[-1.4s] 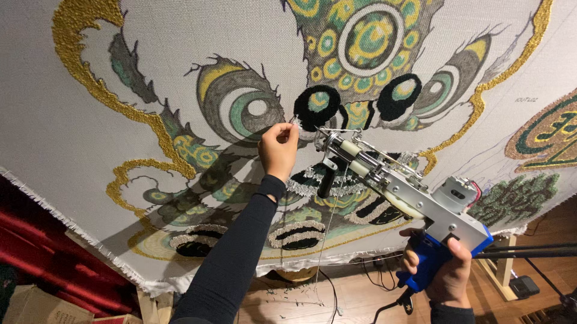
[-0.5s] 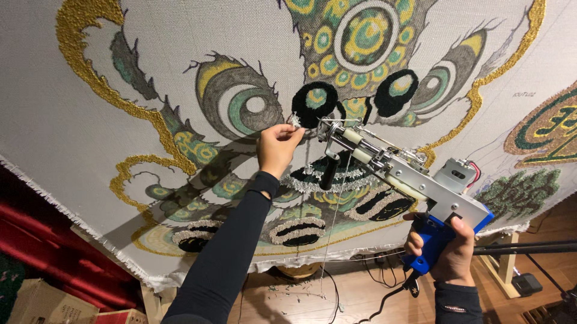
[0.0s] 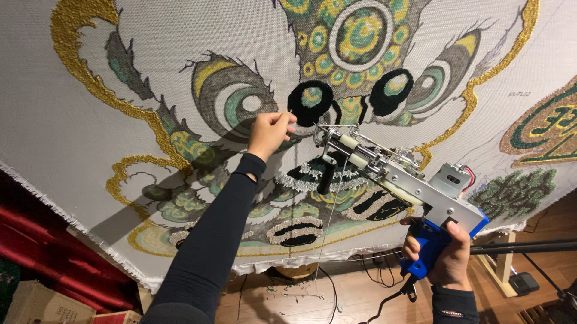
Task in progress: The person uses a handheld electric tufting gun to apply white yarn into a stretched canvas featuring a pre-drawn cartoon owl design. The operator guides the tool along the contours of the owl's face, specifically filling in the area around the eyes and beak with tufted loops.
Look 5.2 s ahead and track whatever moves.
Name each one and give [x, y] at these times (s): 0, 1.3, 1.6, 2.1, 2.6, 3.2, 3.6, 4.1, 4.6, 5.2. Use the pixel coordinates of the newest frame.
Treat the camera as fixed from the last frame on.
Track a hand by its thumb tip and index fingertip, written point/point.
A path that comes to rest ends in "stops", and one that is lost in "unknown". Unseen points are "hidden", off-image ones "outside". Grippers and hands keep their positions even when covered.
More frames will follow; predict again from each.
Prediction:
silver and blue tufting gun: [410, 187] [402, 189] [402, 185] [397, 187] [389, 189] [383, 189] [379, 185] [363, 180] [348, 187] [347, 183]
left hand: [288, 116]/[293, 120] [327, 190]/[326, 165] [333, 182]/[337, 183] [331, 190]/[327, 194] [326, 183]/[325, 180] [323, 179]/[321, 180] [321, 175]/[316, 178] [316, 169]/[311, 166] [310, 163]/[304, 168] [310, 161]/[304, 163]
right hand: [453, 223]/[414, 217] [451, 225]/[400, 227] [454, 211]/[402, 218] [448, 217]/[397, 223] [423, 221]/[386, 221] [414, 221]/[374, 222] [406, 216]/[367, 219] [377, 210]/[360, 217] [344, 222]/[348, 222] [344, 216]/[345, 224]

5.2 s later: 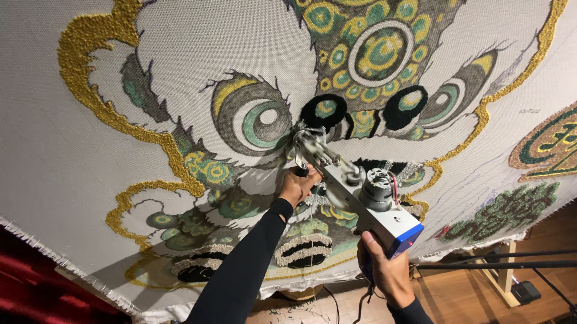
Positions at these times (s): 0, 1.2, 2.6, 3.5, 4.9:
silver and blue tufting gun: [362, 198] [397, 202] [399, 208] [379, 199] [371, 199]
left hand: [320, 175]/[313, 177] [331, 183]/[333, 180] [334, 192]/[336, 190] [327, 182]/[325, 184] [326, 173]/[324, 174]
right hand: [366, 233]/[366, 241] [432, 239]/[400, 240] [431, 243]/[390, 242] [393, 229]/[379, 229] [385, 230]/[370, 232]

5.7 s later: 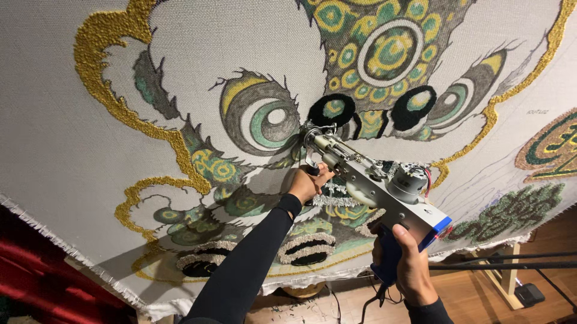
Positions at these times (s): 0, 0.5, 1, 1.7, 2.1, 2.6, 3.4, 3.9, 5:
silver and blue tufting gun: [383, 197] [401, 192] [427, 207] [402, 206] [401, 202] [397, 201] [381, 191] [380, 190] [376, 187]
left hand: [331, 175]/[327, 173] [339, 178]/[337, 173] [347, 196]/[345, 200] [329, 198]/[330, 201] [326, 197]/[325, 201] [324, 199]/[319, 203] [319, 182]/[315, 183] [317, 182]/[310, 183] [320, 178]/[310, 180]
right hand: [397, 225]/[377, 232] [430, 222]/[393, 224] [474, 245]/[421, 243] [434, 242]/[403, 239] [432, 237]/[397, 238] [427, 234]/[390, 238] [403, 222]/[372, 227] [397, 219]/[369, 223] [395, 217]/[370, 227]

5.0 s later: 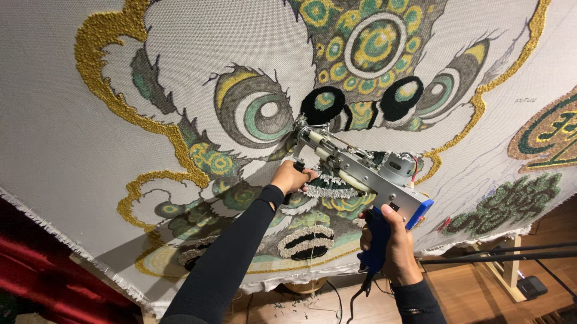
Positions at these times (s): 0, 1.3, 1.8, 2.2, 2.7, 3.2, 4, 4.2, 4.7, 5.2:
silver and blue tufting gun: [370, 180] [388, 187] [416, 198] [401, 196] [395, 193] [391, 190] [376, 187] stops
left hand: [316, 174]/[306, 176] [331, 174]/[326, 166] [344, 184]/[345, 187] [336, 187]/[335, 192] [334, 187]/[332, 190] [331, 185]/[329, 188] [322, 181]/[315, 185] [323, 181]/[313, 183] [323, 171]/[320, 172] [326, 168]/[319, 167]
right hand: [386, 208]/[363, 219] [412, 217]/[379, 221] [453, 230]/[417, 224] [432, 227]/[392, 230] [426, 223]/[387, 227] [419, 219]/[381, 224] [392, 212]/[366, 216] [389, 212]/[365, 216] [386, 211]/[365, 221] [389, 210]/[369, 218]

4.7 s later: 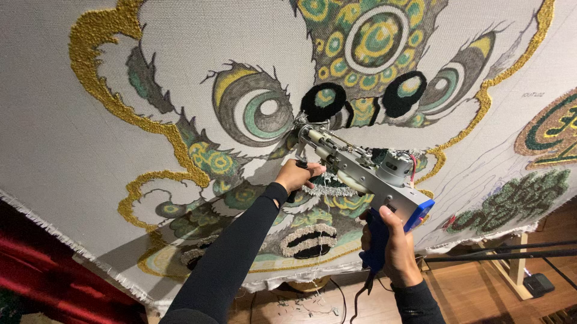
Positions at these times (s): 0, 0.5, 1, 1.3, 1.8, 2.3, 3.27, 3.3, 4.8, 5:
silver and blue tufting gun: [371, 182] [374, 180] [376, 181] [385, 184] [413, 201] [413, 205] [400, 197] stops
left hand: [323, 169]/[320, 169] [325, 166]/[319, 165] [327, 166]/[319, 161] [333, 173]/[327, 164] [345, 184]/[344, 187] [340, 193]/[340, 194] [336, 192]/[334, 193] stops
right hand: [385, 209]/[364, 219] [389, 209]/[368, 216] [391, 209]/[368, 218] [407, 215]/[380, 220] [447, 237]/[402, 232] [450, 244]/[413, 234] [430, 230]/[389, 232] [430, 230]/[389, 231] [432, 227]/[390, 230] [429, 225]/[388, 228]

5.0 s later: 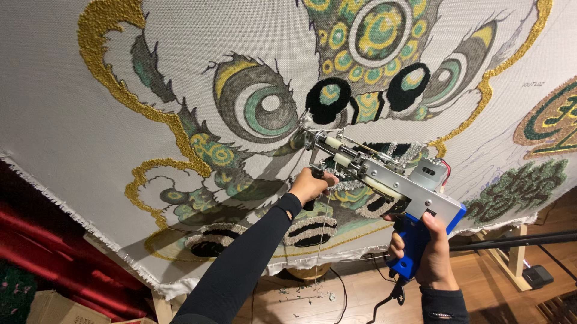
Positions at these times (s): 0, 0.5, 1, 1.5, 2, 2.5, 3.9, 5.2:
silver and blue tufting gun: [398, 184] [375, 178] [374, 174] [377, 174] [396, 182] [419, 192] [400, 188] [374, 173]
left hand: [337, 181]/[334, 182] [325, 166]/[323, 167] [319, 159]/[314, 164] [321, 157]/[314, 164] [337, 166]/[334, 157] [349, 176]/[349, 174] [335, 177]/[335, 182] [320, 157]/[320, 162]
right hand: [428, 214]/[387, 218] [390, 207]/[369, 211] [388, 202]/[365, 212] [392, 202]/[368, 212] [420, 213]/[385, 213] [456, 229]/[408, 226] [429, 218]/[389, 221] [389, 200]/[366, 209]

